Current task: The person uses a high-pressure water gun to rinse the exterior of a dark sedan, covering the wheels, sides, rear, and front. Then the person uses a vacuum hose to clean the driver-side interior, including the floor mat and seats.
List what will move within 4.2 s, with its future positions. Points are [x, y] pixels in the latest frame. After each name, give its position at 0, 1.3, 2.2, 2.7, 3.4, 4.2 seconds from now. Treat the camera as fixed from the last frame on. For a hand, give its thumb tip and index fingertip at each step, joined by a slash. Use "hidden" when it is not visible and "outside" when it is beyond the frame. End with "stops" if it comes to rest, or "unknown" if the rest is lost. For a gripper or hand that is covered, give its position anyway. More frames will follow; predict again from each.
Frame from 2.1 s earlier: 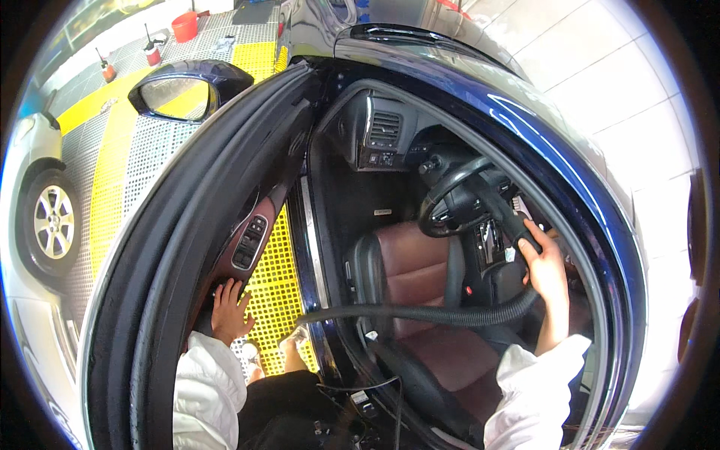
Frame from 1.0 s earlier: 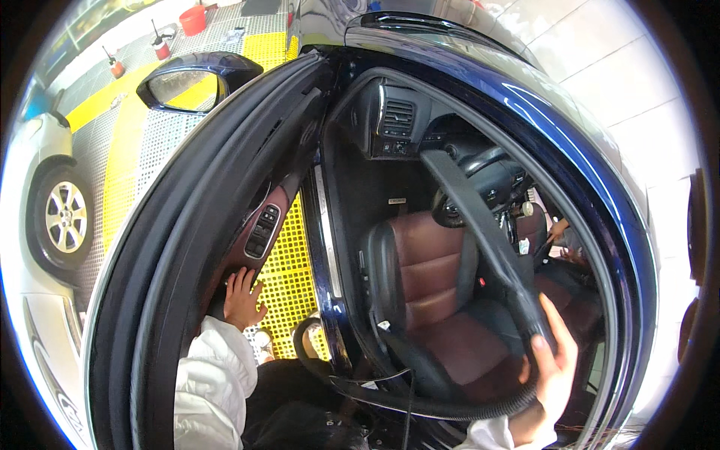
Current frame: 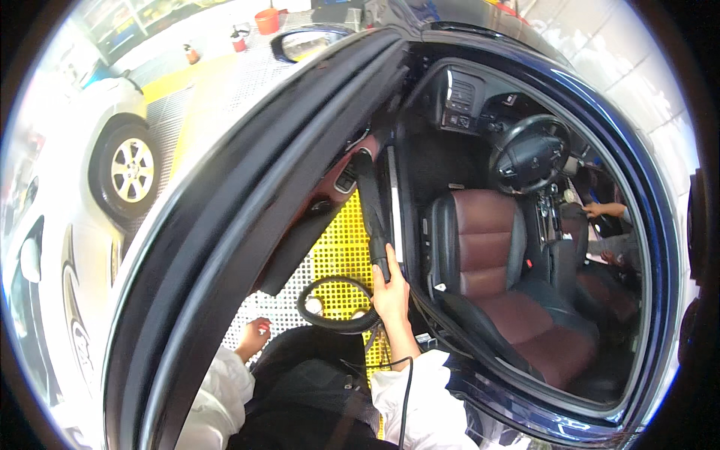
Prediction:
black vacuum hose with crevice nozzle: [378, 245] outside outside outside outside outside
dark blue driver's door: [264, 202] [255, 268] hidden hidden hidden hidden
dark blue rear car door: [529, 433] [529, 433] [529, 433] [529, 433] [529, 433] [446, 434]
yellow and gray vacuum cleaner: hidden hidden [325, 448] [318, 445] outside outside
left hand: [268, 331]/[268, 324] [169, 323]/[181, 298] outside outside outside outside
right hand: [378, 269]/[391, 245] outside outside outside outside outside

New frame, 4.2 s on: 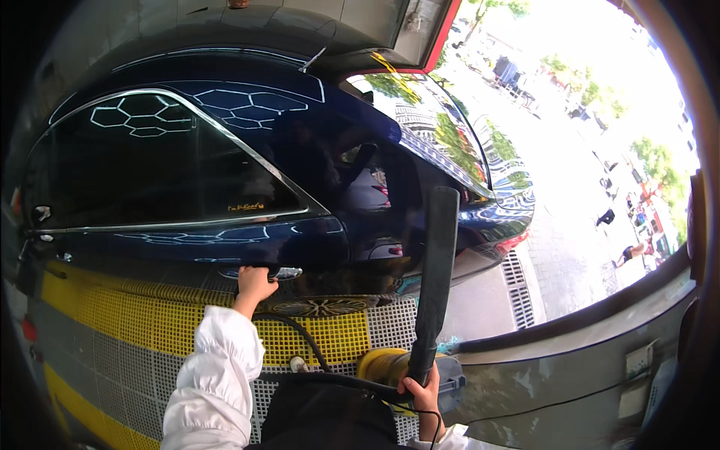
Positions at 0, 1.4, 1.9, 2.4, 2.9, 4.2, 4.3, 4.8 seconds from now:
black vacuum hose with crevice nozzle: [425, 343] [196, 323] [190, 301] [231, 220] [238, 250] [156, 229] [155, 230] [165, 250]
dark blue rear car door: [186, 236] [148, 373] [135, 354] [129, 216] stops
left hand: [273, 285]/[265, 275] outside outside [209, 399]/[214, 397] [188, 327]/[187, 325] [158, 224]/[152, 225] [159, 227]/[153, 227] [168, 248]/[164, 248]
right hand: [403, 378]/[414, 358] [186, 323]/[184, 307] [188, 301]/[190, 290] [228, 208]/[236, 204] [238, 234]/[242, 237] [211, 186]/[220, 177] [213, 189]/[220, 179] unknown

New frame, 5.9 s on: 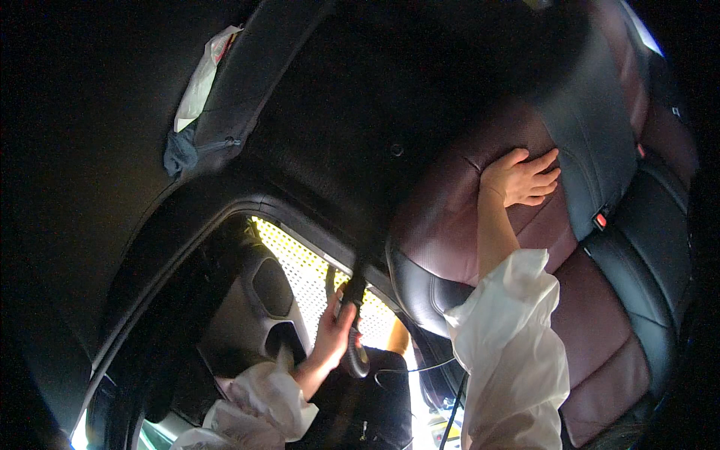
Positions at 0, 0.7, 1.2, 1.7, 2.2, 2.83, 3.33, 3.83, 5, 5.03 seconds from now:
black vacuum hose with crevice nozzle: [354, 290] [288, 222] [327, 245] [359, 242] [384, 137] [383, 149] [384, 82] [386, 39] [496, 33] [510, 49]
left hand: [349, 300]/[338, 280] [298, 228]/[280, 214] [330, 247]/[309, 224] [364, 235]/[344, 209] [392, 156]/[367, 116] [390, 167]/[372, 120] [383, 121]/[370, 60] [379, 81]/[373, 21] [487, 66]/[497, 25] [492, 72]/[504, 32]

